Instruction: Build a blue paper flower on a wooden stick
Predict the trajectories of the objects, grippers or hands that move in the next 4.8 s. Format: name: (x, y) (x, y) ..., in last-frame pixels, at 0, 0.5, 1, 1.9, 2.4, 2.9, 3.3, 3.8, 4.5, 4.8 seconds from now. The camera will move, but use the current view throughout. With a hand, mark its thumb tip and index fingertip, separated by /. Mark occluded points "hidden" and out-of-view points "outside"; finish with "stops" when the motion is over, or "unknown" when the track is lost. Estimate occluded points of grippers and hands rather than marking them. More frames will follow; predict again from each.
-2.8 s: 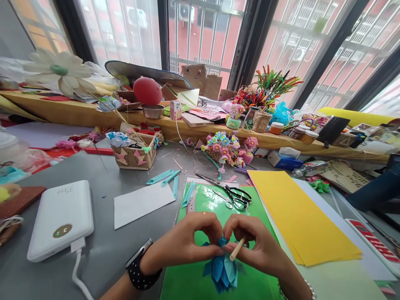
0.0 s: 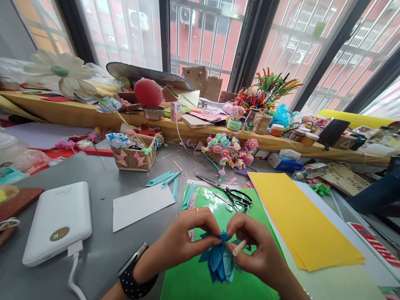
blue paper flower: (221, 258) (218, 251) (220, 249) (219, 251) (219, 251) (221, 253) (220, 253) (221, 248) (219, 246) (218, 245)
wooden stick: (241, 247) (242, 236) (242, 235) (242, 237) (240, 237) (241, 237) (242, 238) (244, 240) (247, 244) (243, 235)
left hand: (221, 242)/(219, 243) (218, 237)/(220, 240) (218, 235)/(219, 236) (220, 236)/(218, 236) (219, 233)/(219, 236) (220, 235)/(221, 237) (220, 234)/(221, 236) (218, 234)/(218, 241) (217, 230)/(218, 232) (218, 229)/(218, 231)
right hand: (231, 248)/(232, 243) (230, 243)/(229, 239) (232, 240)/(230, 237) (231, 241)/(228, 237) (230, 241)/(227, 235) (230, 240)/(228, 237) (233, 241)/(229, 237) (232, 236)/(233, 237) (231, 232)/(231, 238) (231, 234)/(227, 230)

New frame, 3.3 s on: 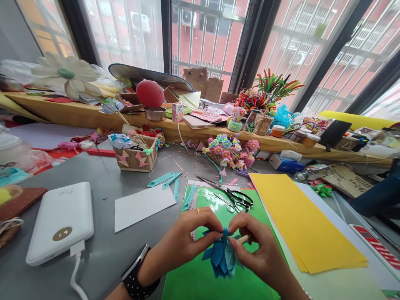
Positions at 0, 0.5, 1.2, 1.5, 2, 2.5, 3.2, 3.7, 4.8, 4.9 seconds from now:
blue paper flower: (222, 254) (222, 248) (221, 246) (219, 245) (221, 245) (220, 245) (217, 216) (217, 216) (218, 229) (219, 230)
wooden stick: (244, 239) (245, 241) (248, 245) (244, 236) (248, 237) (248, 238) (236, 239) (236, 239) (242, 227) (242, 227)
left hand: (221, 235)/(222, 237) (220, 235)/(220, 242) (218, 231)/(219, 233) (219, 229)/(220, 232) (218, 233)/(221, 225) (217, 231)/(218, 231) (219, 229)/(219, 232) (219, 230)/(219, 232) (213, 218)/(216, 223) (214, 219)/(216, 224)
right hand: (234, 242)/(230, 238) (233, 237)/(234, 238) (232, 232)/(233, 239) (233, 235)/(228, 231) (233, 229)/(231, 232) (233, 230)/(231, 236) (227, 226)/(223, 230) (227, 226)/(223, 230) (232, 223)/(227, 217) (230, 225)/(225, 220)

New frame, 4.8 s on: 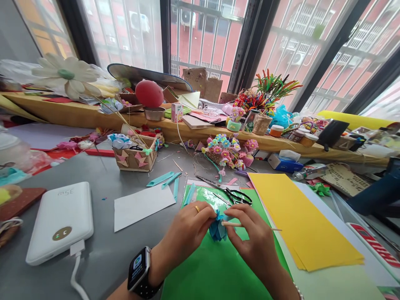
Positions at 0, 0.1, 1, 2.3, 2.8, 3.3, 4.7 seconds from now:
blue paper flower: (217, 227) (218, 228) (219, 236) (219, 240) (218, 239) (217, 238) (217, 253)
wooden stick: (241, 226) (241, 226) (241, 228) (241, 229) (240, 229) (239, 228) (243, 247)
left hand: (213, 216)/(215, 222) (213, 217)/(215, 223) (216, 224)/(218, 224) (216, 226)/(219, 226) (215, 227)/(218, 227) (215, 227)/(216, 226) (221, 228)/(216, 228)
right hand: (231, 222)/(225, 215) (229, 224)/(224, 219) (231, 225)/(225, 226) (228, 228)/(224, 229) (227, 228)/(223, 229) (227, 227)/(225, 231) (224, 234)/(220, 231)

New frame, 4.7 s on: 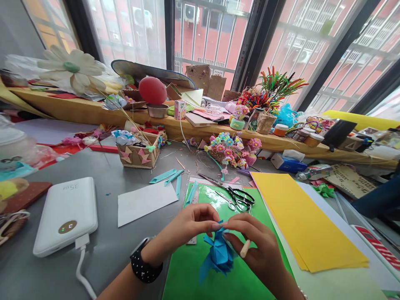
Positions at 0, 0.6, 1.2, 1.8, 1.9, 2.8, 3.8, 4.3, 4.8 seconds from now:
blue paper flower: (220, 251) (217, 241) (220, 247) (219, 241) (219, 240) (218, 216) (231, 207) stops
wooden stick: (247, 246) (253, 257) (261, 260) (255, 252) (255, 253) (263, 237) (268, 232) (263, 243) (264, 237)
left hand: (225, 226)/(219, 226) (220, 218)/(213, 218) (223, 227)/(218, 222) (222, 219)/(217, 218) (223, 219)/(216, 218) (215, 211)/(216, 213) (232, 243)/(230, 226) (231, 223)/(222, 203) (234, 228)/(226, 199)
right hand: (227, 233)/(223, 229) (231, 234)/(224, 236) (235, 231)/(229, 233) (234, 230)/(228, 232) (234, 232)/(227, 233) (243, 221)/(236, 221) (241, 218)/(244, 225) (241, 222)/(238, 225) (244, 220)/(242, 226)

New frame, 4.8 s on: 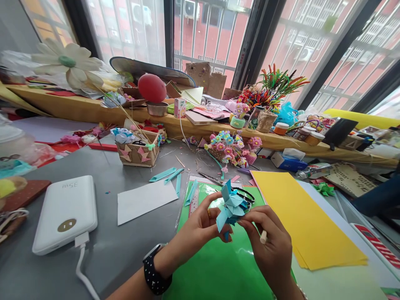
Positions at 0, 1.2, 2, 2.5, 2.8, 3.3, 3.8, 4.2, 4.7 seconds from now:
blue paper flower: (231, 207) (232, 207) (221, 199) (225, 200) (227, 206) stops
wooden stick: (264, 236) (264, 231) (276, 227) (257, 227) (260, 227) (260, 225) (258, 221) (259, 223) (262, 223)
left hand: (234, 227)/(226, 197) (235, 227)/(229, 200) (220, 215)/(220, 197) (222, 218)/(219, 197) (227, 220)/(223, 201) (230, 220)/(223, 202) (218, 216)/(221, 198) (219, 217)/(222, 216) (220, 217)/(224, 218)
right hand: (244, 218)/(242, 225) (245, 216)/(244, 225) (277, 225)/(253, 210) (240, 224)/(239, 227) (240, 219)/(239, 216) (239, 219)/(236, 220) (233, 214)/(230, 216) (231, 217)/(227, 217) (232, 218)/(226, 220)

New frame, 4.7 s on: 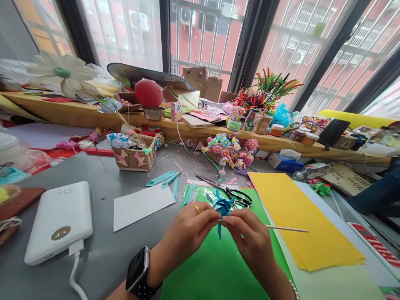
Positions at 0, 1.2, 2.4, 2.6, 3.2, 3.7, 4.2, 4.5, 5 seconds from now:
blue paper flower: (222, 207) (218, 206) (220, 209) (219, 210) (222, 218) (223, 213) (225, 225) (224, 225) (224, 216)
wooden stick: (258, 225) (248, 231) (248, 228) (247, 229) (247, 229) (251, 229) stops
left hand: (216, 220)/(221, 221) (215, 228)/(223, 229) (216, 221)/(217, 218) (216, 219)/(219, 220) (217, 224)/(218, 225) (216, 221)/(219, 226) (217, 221)/(221, 228) (217, 221)/(220, 228) (224, 224)/(214, 200)
right hand: (228, 221)/(222, 223) (221, 222)/(220, 226) (225, 222)/(225, 226) (224, 223)/(223, 226) (227, 223)/(222, 224) (228, 224)/(222, 224) (225, 219)/(228, 232) (224, 220)/(226, 231) (229, 217)/(228, 226)

